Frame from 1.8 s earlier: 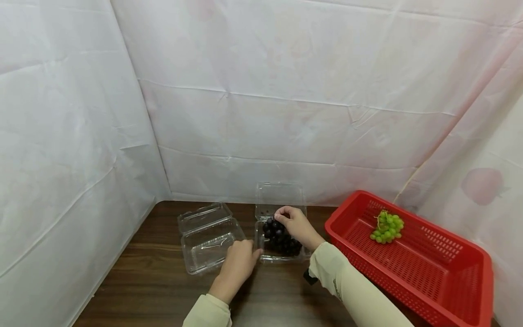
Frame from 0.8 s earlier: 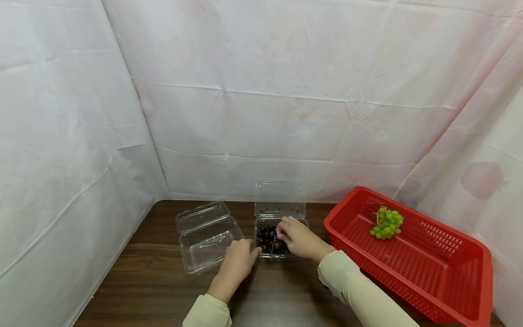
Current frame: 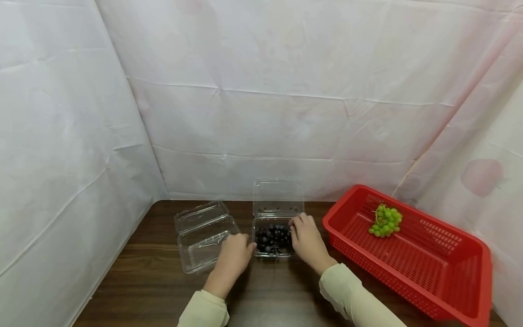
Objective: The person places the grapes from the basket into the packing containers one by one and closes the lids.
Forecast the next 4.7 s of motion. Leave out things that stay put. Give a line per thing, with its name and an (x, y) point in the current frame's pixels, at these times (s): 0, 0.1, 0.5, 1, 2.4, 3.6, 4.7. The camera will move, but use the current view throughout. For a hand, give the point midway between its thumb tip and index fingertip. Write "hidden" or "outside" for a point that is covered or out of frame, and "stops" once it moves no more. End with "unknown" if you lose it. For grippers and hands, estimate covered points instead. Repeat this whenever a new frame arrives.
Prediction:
left hand: (251, 242) (249, 233) (253, 210) (251, 210) (249, 203) (253, 231) (255, 229)
right hand: (289, 228) (293, 222) (296, 217) (295, 218) (304, 209) (308, 226) (310, 235)

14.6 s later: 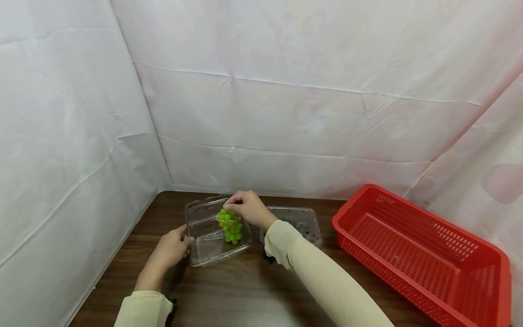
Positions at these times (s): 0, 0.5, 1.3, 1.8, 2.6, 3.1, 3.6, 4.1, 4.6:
bunch of green grapes: (230, 225) (220, 232) (199, 244) (211, 240) stops
left hand: (186, 233) (186, 233) (185, 234) (180, 223) (180, 220) (176, 210) (180, 211) (185, 227) (183, 232)
right hand: (222, 209) (207, 227) (197, 261) (219, 216) (232, 202) (243, 193) (242, 201) (239, 216) (237, 223)

